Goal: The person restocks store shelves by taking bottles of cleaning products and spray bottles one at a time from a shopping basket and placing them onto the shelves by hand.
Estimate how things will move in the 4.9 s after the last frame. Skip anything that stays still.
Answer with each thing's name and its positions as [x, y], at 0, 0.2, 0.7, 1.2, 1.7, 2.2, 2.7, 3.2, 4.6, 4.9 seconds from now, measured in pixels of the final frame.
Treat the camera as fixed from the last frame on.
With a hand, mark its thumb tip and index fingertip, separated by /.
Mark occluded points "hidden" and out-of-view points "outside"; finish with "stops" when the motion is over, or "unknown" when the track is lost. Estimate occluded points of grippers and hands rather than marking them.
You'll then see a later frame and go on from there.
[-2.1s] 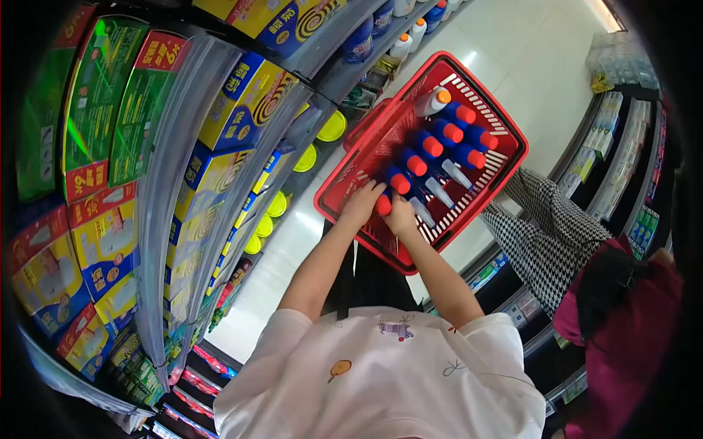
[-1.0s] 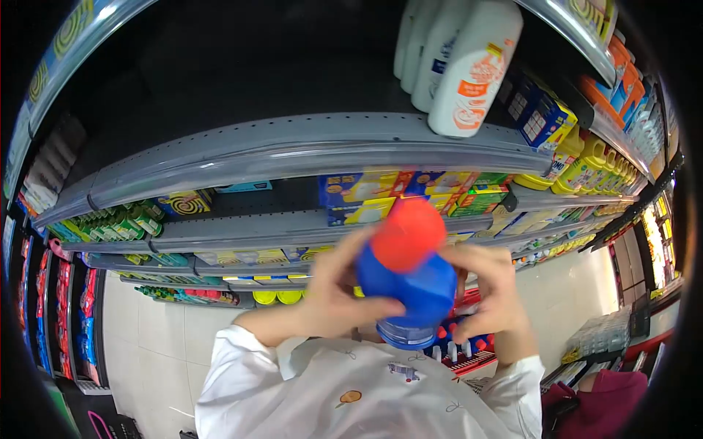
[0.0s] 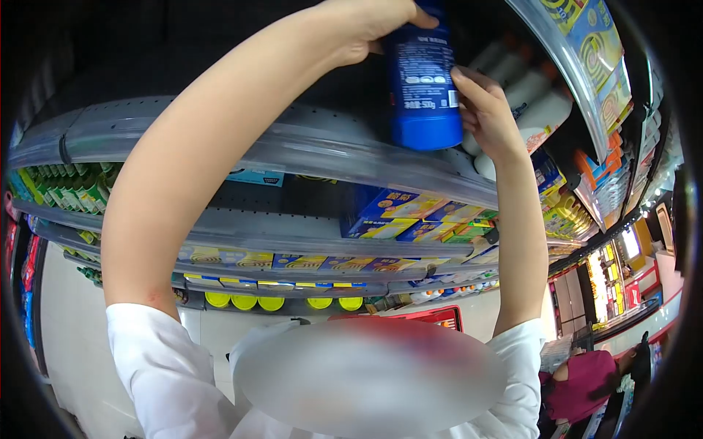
blue bottle with red cap: [423, 77] [427, 85] [425, 81] [420, 80] [467, 66] stops
blue bottle with red cap: hidden hidden hidden hidden hidden hidden [401, 348] [391, 350] [480, 184] [448, 98]
left hand: [440, 18]/[431, 18] [449, 34]/[430, 17] [457, 44]/[436, 11] [460, 48]/[446, 13] [454, 87]/[441, 62] [463, 333]/[472, 316] [394, 348]/[403, 339] [396, 344]/[404, 342] [477, 145]/[453, 123] [452, 36]/[432, 50]
right hand: [453, 69]/[436, 72] [459, 68]/[442, 78] [415, 65]/[438, 64] [416, 64]/[442, 59] [496, 183]/[529, 123] [485, 329]/[468, 326] [403, 365]/[408, 359] [393, 358]/[397, 355] [499, 265]/[523, 209] [474, 121]/[466, 121]

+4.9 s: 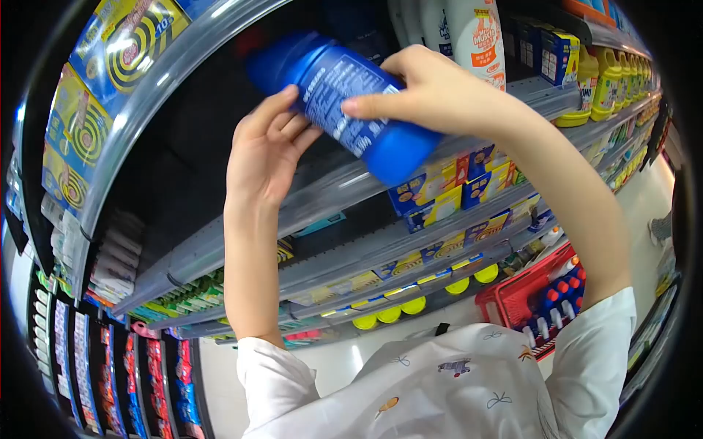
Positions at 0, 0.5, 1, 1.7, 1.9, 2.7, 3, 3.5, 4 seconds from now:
blue bottle with red cap: [343, 101] [356, 67] [354, 19] [382, 63] stops
blue spray bottle with white trigger: [522, 335] [522, 335] [522, 335] [522, 335] [522, 335] [527, 330] [527, 329] [553, 331] [465, 337]
left hand: [276, 78]/[299, 82] [343, 39]/[328, 40] [367, 38]/[314, 9] [382, 89]/[350, 60] [539, 250]/[539, 246] [521, 333]/[528, 327] [521, 331]/[528, 325] [543, 345]/[554, 320] [502, 328]/[494, 265]
right hand: [350, 115]/[387, 93] [353, 63]/[376, 66] [365, 82]/[405, 31] [560, 270]/[512, 211] [564, 265]/[537, 262] [523, 348]/[530, 339] [527, 343]/[530, 335] [569, 342]/[565, 327] [532, 332]/[535, 267]

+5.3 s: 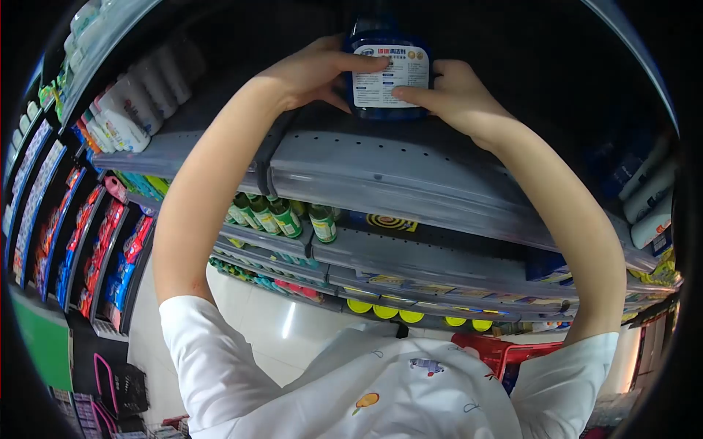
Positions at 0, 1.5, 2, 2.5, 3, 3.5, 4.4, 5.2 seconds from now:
blue spray bottle with white trigger: [389, 75] [350, 57] stops
blue spray bottle with white trigger: [513, 392] [513, 392] [513, 392] [506, 390] [552, 399] [549, 359] [227, 148] [271, 66]
left hand: [392, 64]/[377, 59] [543, 386]/[557, 370] [515, 389]/[518, 384] [493, 391]/[507, 386] [539, 399]/[548, 393] [552, 380]/[568, 346] [171, 115]/[206, 111] [244, 58]/[239, 18]
right hand: [395, 93]/[417, 84] [591, 354]/[617, 310] [512, 402]/[519, 399] [505, 398]/[509, 395] [561, 405]/[570, 394] [560, 366]/[584, 338] [220, 175]/[272, 146] [270, 93]/[308, 57]

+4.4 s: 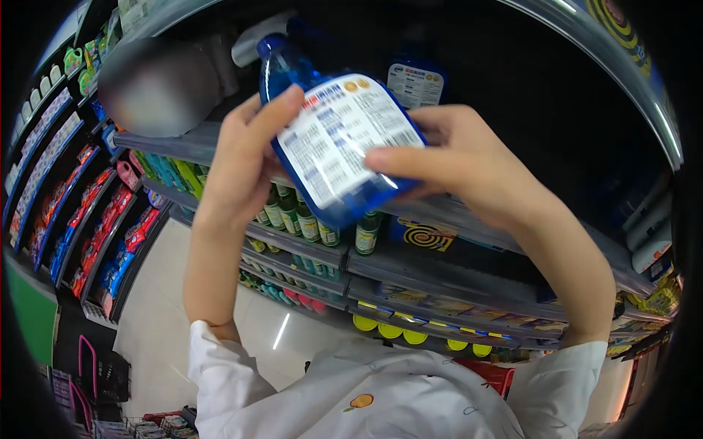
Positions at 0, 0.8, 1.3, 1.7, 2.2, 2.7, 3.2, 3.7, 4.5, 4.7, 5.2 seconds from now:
blue bottle with red cap: [523, 397] [523, 397] [523, 397] [523, 397] [523, 397] [523, 397] [516, 401] [550, 398] [613, 365] [637, 328] [637, 207]
blue spray bottle with white trigger: [338, 140] [342, 75] [350, 67] [359, 72] stops
left hand: [292, 91]/[310, 101] [327, 61]/[320, 22] [344, 55]/[335, 24] [401, 158]/[393, 111] [498, 400]/[507, 399] [519, 400]/[530, 393] [516, 398]/[525, 397] [542, 401]/[554, 390] [592, 378]/[613, 363] [634, 319]/[648, 284] [638, 245]/[641, 209]
right hand: [370, 161]/[376, 149] [336, 101]/[374, 75] [323, 125]/[343, 82] [413, 317]/[415, 282] [517, 425]/[506, 419] [521, 414]/[534, 411] [513, 407]/[517, 402] [539, 412]/[555, 394] [620, 361]/[629, 353] [649, 318]/[660, 308] [634, 238]/[652, 214]

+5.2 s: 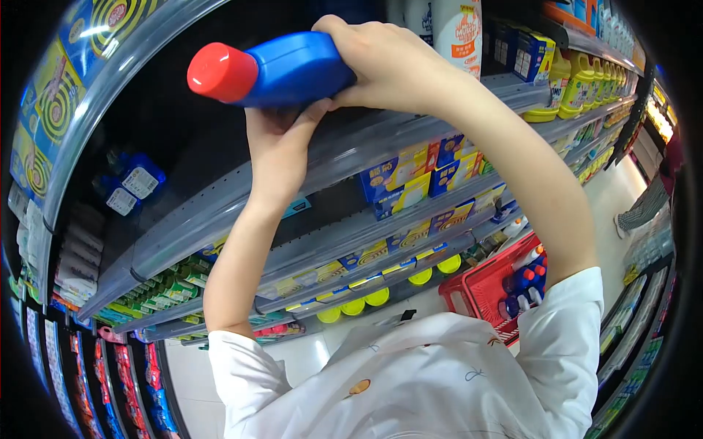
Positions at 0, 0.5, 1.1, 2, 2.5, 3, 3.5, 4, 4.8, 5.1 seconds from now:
blue bottle with red cap: [288, 70] [328, 44] [337, 14] [361, 15] [385, 50] stops
left hand: [324, 100]/[286, 68] [322, 45]/[302, 41] [360, 28]/[328, 26] [376, 24]/[346, 6] [413, 145]/[399, 85] [510, 298]/[511, 287] [504, 320]/[504, 310] [506, 310]/[515, 302] [508, 305]/[518, 302] [512, 305]/[518, 301]
right hand: [335, 93]/[326, 39] [327, 52]/[356, 16] [345, 82]/[384, 9] [378, 76]/[403, 37] [430, 175]/[449, 118] [542, 303]/[538, 298] [516, 313]/[522, 304] stops

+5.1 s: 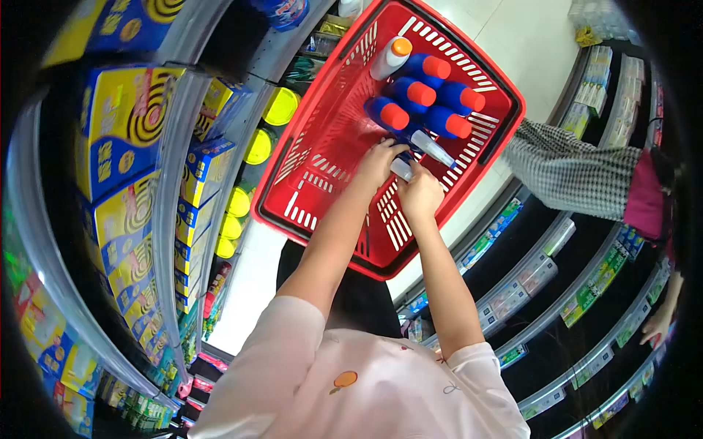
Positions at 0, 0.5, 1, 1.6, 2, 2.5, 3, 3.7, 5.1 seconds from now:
blue spray bottle with white trigger: [399, 162] [326, 330] [256, 429] outside outside outside outside [102, 433] outside
left hand: [395, 160]/[406, 148] [328, 318]/[326, 299] [274, 404]/[250, 402] [263, 425]/[237, 424] outside outside outside outside/[102, 437] outside
right hand: [406, 179]/[410, 167] [366, 348]/[366, 337] outside outside outside outside outside unknown

